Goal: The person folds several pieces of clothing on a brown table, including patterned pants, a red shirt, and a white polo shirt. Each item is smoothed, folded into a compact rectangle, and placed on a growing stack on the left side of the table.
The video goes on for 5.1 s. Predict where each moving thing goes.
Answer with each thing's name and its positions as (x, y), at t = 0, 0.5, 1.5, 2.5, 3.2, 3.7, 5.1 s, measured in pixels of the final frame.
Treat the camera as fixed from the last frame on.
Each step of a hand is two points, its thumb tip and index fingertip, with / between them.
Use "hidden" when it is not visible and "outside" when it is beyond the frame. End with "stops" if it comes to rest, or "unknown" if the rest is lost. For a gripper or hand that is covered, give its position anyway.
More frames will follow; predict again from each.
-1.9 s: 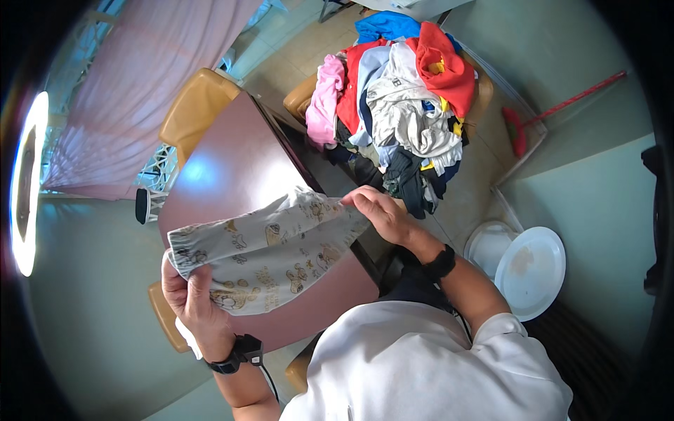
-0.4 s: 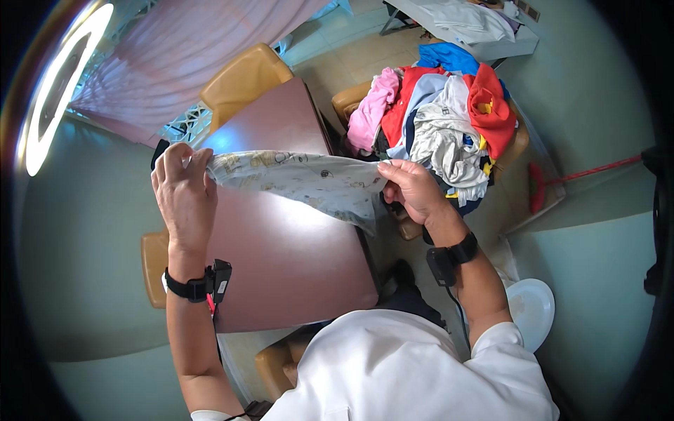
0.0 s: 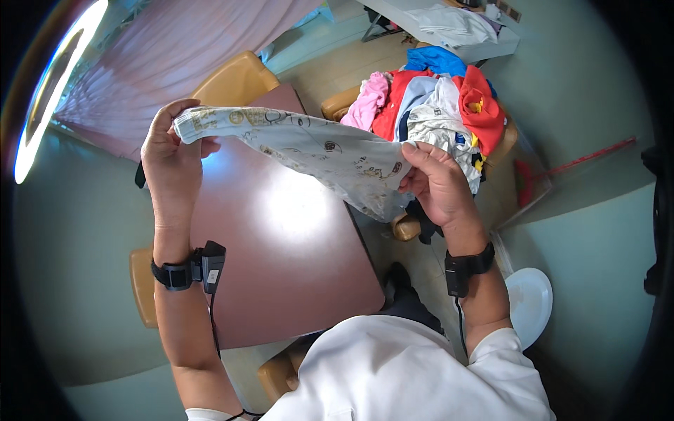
pale blue pants with gold cartoon print: (316, 151) (256, 259) (286, 281) (283, 278) (282, 283) (285, 288) (289, 280)
left hand: (197, 130)/(198, 106) (191, 272)/(195, 265) (254, 316)/(242, 306) (300, 318)/(289, 304) (318, 312)/(301, 298) (284, 332)/(276, 333) (244, 277)/(226, 269)
right hand: (407, 147)/(394, 155) (308, 291)/(310, 295) (364, 226)/(367, 210) (369, 232)/(373, 228) (364, 229)/(368, 224) (376, 223)/(377, 220) (403, 242)/(405, 240)

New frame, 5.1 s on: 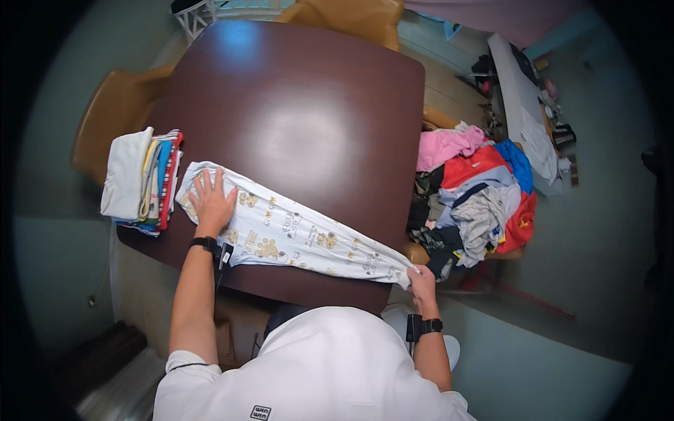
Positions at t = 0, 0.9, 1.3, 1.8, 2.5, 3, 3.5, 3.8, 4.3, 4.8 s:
pale blue pants with gold cartoon print: (290, 232) (272, 231) (259, 222) (263, 219) (263, 218) (264, 218) (289, 233) (315, 238) (305, 241) (290, 247)
left hand: (237, 194)/(221, 170) (364, 294)/(364, 242) (307, 235)/(308, 230) (280, 226)/(282, 224) (272, 231)/(270, 231) (274, 240)/(268, 220) (321, 286)/(321, 240) (347, 299)/(352, 255) (317, 262)/(326, 257) (285, 261)/(282, 255)
right hand: (409, 267)/(408, 266) (382, 248)/(383, 246) (351, 241)/(346, 243) (355, 247)/(352, 251) (351, 249)/(348, 253) (336, 251)/(342, 252) (357, 255)/(348, 245) (360, 239)/(351, 239) (280, 225)/(283, 228) (339, 255)/(341, 258)

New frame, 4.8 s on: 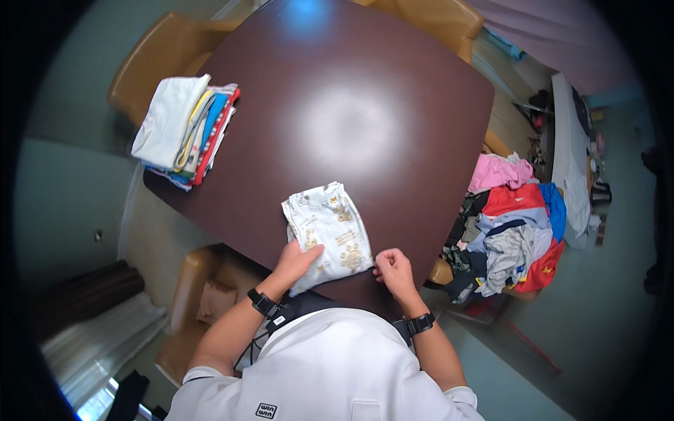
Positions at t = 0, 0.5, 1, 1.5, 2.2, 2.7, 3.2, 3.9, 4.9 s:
pale blue pants with gold cartoon print: (329, 234) (321, 236) (334, 231) (341, 235) (331, 235) (316, 243) (149, 124) (176, 110) (173, 111)
left hand: (320, 247)/(317, 239) (314, 200)/(309, 175) (302, 224)/(290, 222) (314, 218)/(316, 219) (311, 209)/(295, 183) (287, 232)/(289, 219) (134, 168)/(127, 146) (185, 153)/(171, 132) (371, 230)/(371, 197)
right hand: (376, 255)/(376, 258) (350, 255)/(351, 261) (377, 228)/(385, 230) (368, 244)/(369, 240) (361, 222)/(377, 212) (349, 231)/(350, 223) (207, 86)/(196, 78) (320, 193)/(317, 177) (382, 264)/(391, 243)

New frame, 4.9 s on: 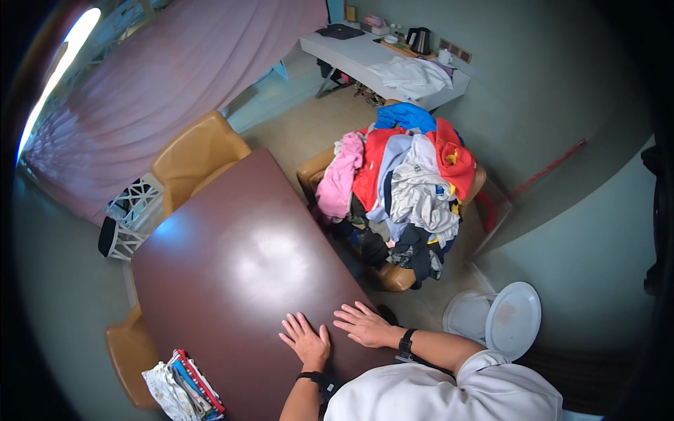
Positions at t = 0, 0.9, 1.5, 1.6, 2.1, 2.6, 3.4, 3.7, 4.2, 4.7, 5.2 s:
white patterned pants with navy cuffs: (421, 198) (417, 195) (412, 260) (414, 270) (374, 293) (337, 339) (220, 225) (191, 250) (284, 295) (281, 293) (319, 321)
left hand: (322, 328)/(296, 315) (305, 320)/(284, 306) (305, 319)/(284, 305) (306, 317)/(285, 303) (333, 317)/(299, 293) (323, 359)/(321, 342) (202, 243)/(197, 231) (187, 296)/(173, 289) (300, 359)/(287, 356) (285, 341)/(282, 339) (315, 372)/(312, 367)
right hand: (351, 336)/(336, 322) (408, 196)/(409, 185) (399, 274)/(397, 283) (399, 285)/(400, 292) (377, 323)/(375, 313) (346, 336)/(335, 324) (306, 183)/(279, 172) (278, 235)/(254, 228) (332, 331)/(334, 323) (323, 313)/(321, 308) (374, 358)/(369, 350)

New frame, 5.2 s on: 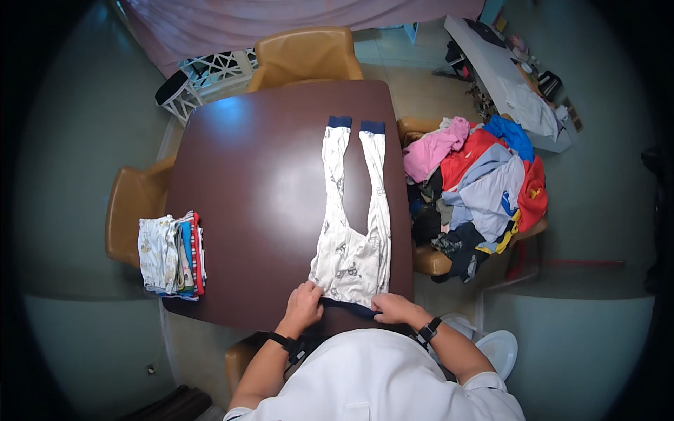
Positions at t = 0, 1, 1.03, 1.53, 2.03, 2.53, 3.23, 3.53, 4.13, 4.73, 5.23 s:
white patterned pants with navy cuffs: (351, 258) (305, 267) (306, 264) (288, 296) (286, 297) (285, 296) (276, 293) (275, 294) (269, 291) (266, 292) (272, 282)
left hand: (317, 303)/(319, 297) (298, 310)/(290, 317) (298, 310)/(291, 316) (249, 323)/(243, 321) (255, 321)/(251, 325) (255, 327)/(256, 327) (240, 327)/(236, 318) (241, 315)/(232, 307) (294, 277)/(289, 273) (291, 287)/(287, 276) (291, 291)/(289, 276)
right hand: (376, 319)/(376, 310) (351, 248)/(356, 241) (353, 243)/(358, 237) (369, 309)/(375, 312) (355, 218)/(371, 210) (396, 206)/(393, 202) (364, 285)/(364, 272) (368, 265)/(370, 259) (323, 192)/(328, 195) (331, 166)/(337, 169) (396, 198)/(396, 199)

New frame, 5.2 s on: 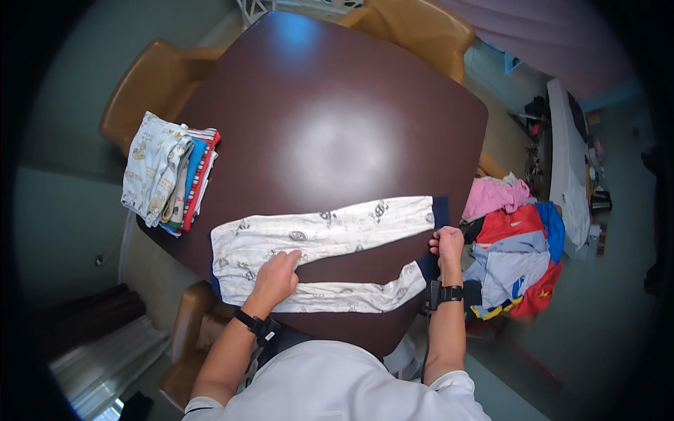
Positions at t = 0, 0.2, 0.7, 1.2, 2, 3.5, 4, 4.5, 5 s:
white patterned pants with navy cuffs: (276, 253) (277, 255) (273, 257) (271, 256) (277, 262) (285, 276) (289, 275) (285, 284) (288, 283)
left hand: (292, 272)/(298, 255) (295, 273)/(298, 261) (291, 289)/(289, 277) (303, 299)/(300, 283) (307, 322)/(306, 315) (237, 305)/(231, 297) (233, 311)/(229, 308) (221, 314)/(215, 292) (230, 326)/(232, 314)
right hand: (438, 228)/(437, 229) (432, 242)/(431, 244) (432, 271)/(439, 272) (455, 273)/(460, 271) (453, 276)/(459, 268) (459, 336)/(456, 335) (464, 323)/(464, 305) (471, 308)/(470, 298) (486, 299)/(484, 295)

